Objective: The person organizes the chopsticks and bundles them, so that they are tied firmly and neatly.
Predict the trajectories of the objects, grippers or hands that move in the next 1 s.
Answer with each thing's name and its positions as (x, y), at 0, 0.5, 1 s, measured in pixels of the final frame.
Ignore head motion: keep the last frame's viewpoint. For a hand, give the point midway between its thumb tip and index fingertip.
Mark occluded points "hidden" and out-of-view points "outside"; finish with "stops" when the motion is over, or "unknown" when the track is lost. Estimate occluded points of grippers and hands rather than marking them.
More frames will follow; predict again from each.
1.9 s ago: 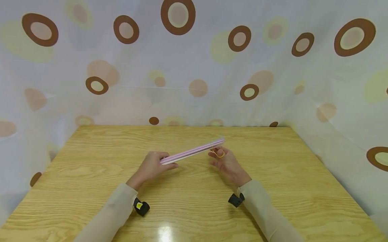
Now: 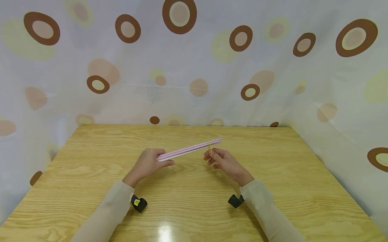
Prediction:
yellow rubber band: (210, 149) (205, 147) (201, 151)
right hand: (211, 152) (209, 156) (208, 160)

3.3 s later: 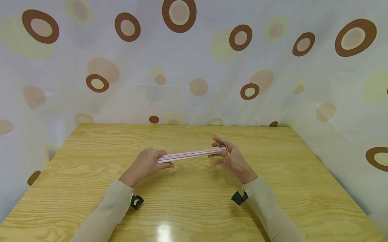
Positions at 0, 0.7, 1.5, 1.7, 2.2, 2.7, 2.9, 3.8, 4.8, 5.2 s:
bundle of pink chopsticks: (189, 155) (189, 158) (188, 157) (188, 157) (188, 157) (188, 160) (189, 159) (190, 161) stops
yellow rubber band: (222, 151) (209, 155) (209, 154) (209, 154) (207, 156) (206, 158) (206, 158) (204, 160) stops
right hand: (218, 142) (213, 156) (214, 153) (213, 153) (211, 154) (207, 156) (209, 156) (208, 158) (204, 162) (206, 161)

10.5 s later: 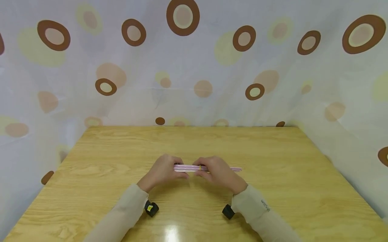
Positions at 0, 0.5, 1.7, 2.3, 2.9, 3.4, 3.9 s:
left hand: (190, 173) (188, 169) (184, 166) (184, 166) (181, 167) (180, 166) (171, 160)
right hand: (198, 169) (207, 166) (223, 161) (223, 165) (221, 165) (224, 160) (237, 156)

